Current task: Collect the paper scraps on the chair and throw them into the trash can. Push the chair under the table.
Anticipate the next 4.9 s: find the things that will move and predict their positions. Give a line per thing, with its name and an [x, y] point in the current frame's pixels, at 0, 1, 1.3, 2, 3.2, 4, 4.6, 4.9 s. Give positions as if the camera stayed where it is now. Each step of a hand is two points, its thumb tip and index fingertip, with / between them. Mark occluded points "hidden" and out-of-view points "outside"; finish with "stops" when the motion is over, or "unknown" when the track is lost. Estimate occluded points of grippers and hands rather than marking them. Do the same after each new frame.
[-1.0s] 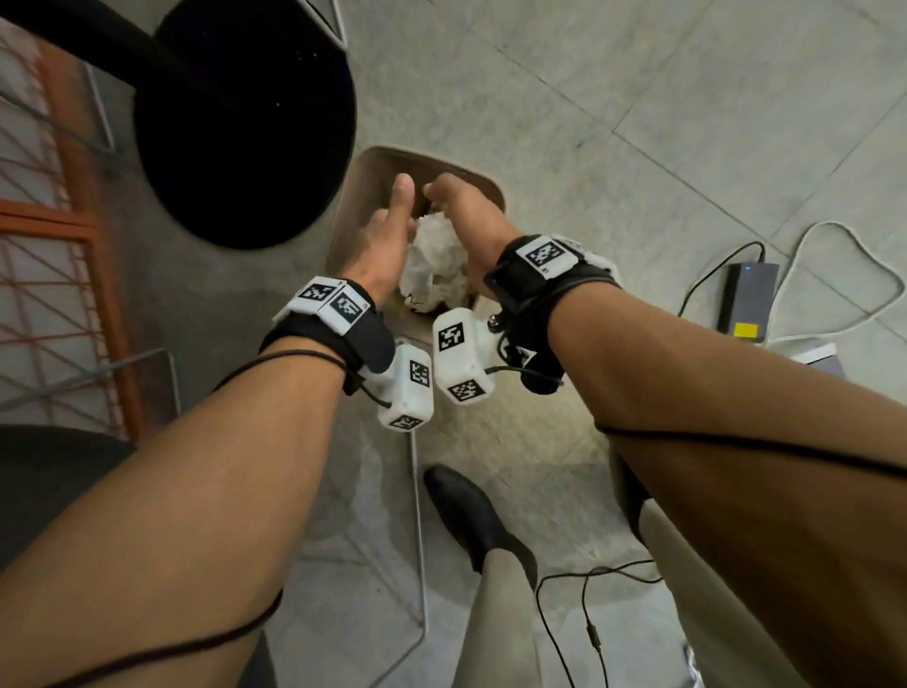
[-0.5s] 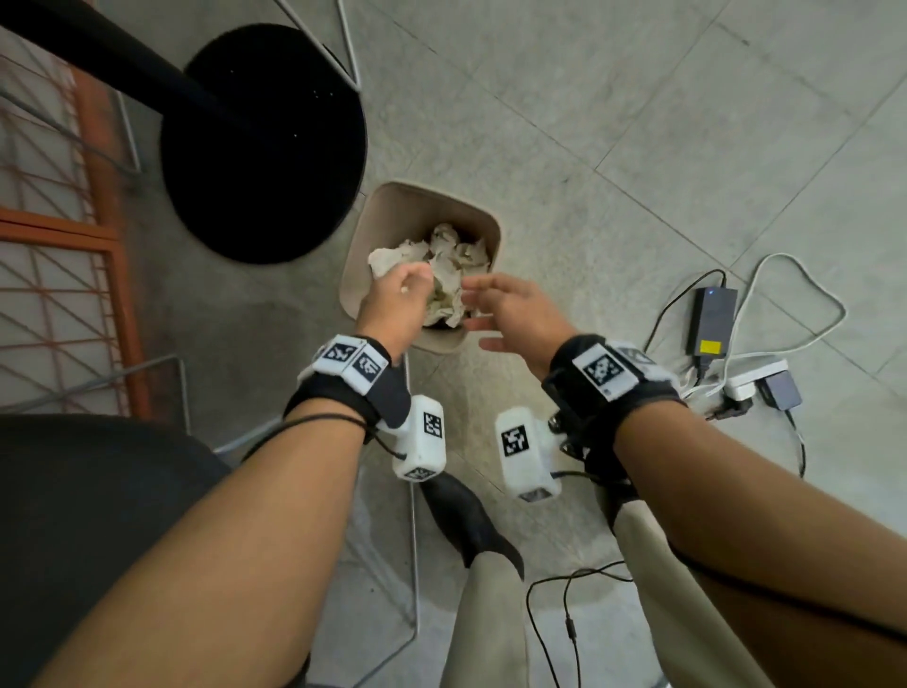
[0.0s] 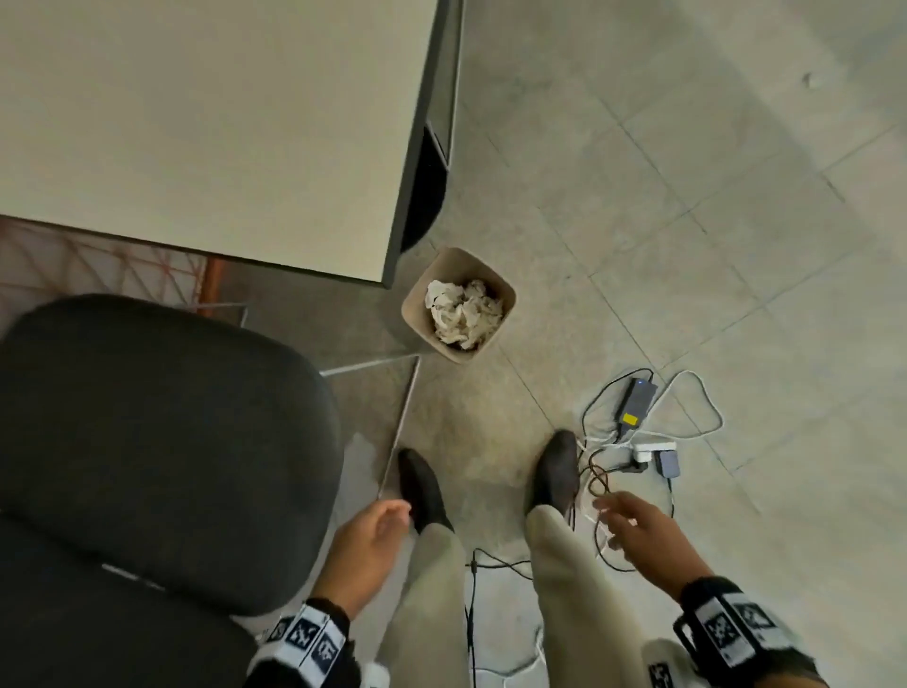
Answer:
gray padded chair: [156, 475] [156, 475] [156, 475] [156, 475] outside outside outside outside
left hand: [406, 514]/[416, 511] outside outside unknown
right hand: [609, 523]/[591, 515] outside outside unknown

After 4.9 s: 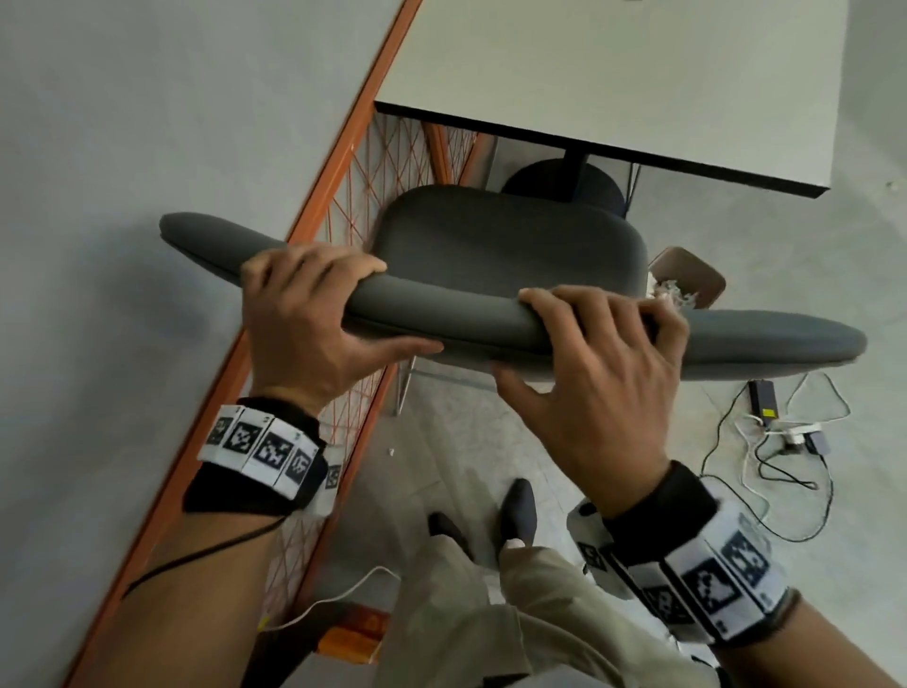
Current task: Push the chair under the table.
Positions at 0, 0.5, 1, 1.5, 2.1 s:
gray padded chair: [503, 298] [484, 300] [490, 253] [503, 232] [542, 188]
left hand: [438, 335]/[372, 271] [426, 307]/[365, 261] [432, 250]/[370, 216] [457, 197]/[394, 167] [527, 72]/[462, 60]
right hand: [499, 358]/[535, 302] [439, 295]/[509, 291] [441, 258]/[512, 250] [470, 194]/[536, 204] [531, 85]/[599, 93]

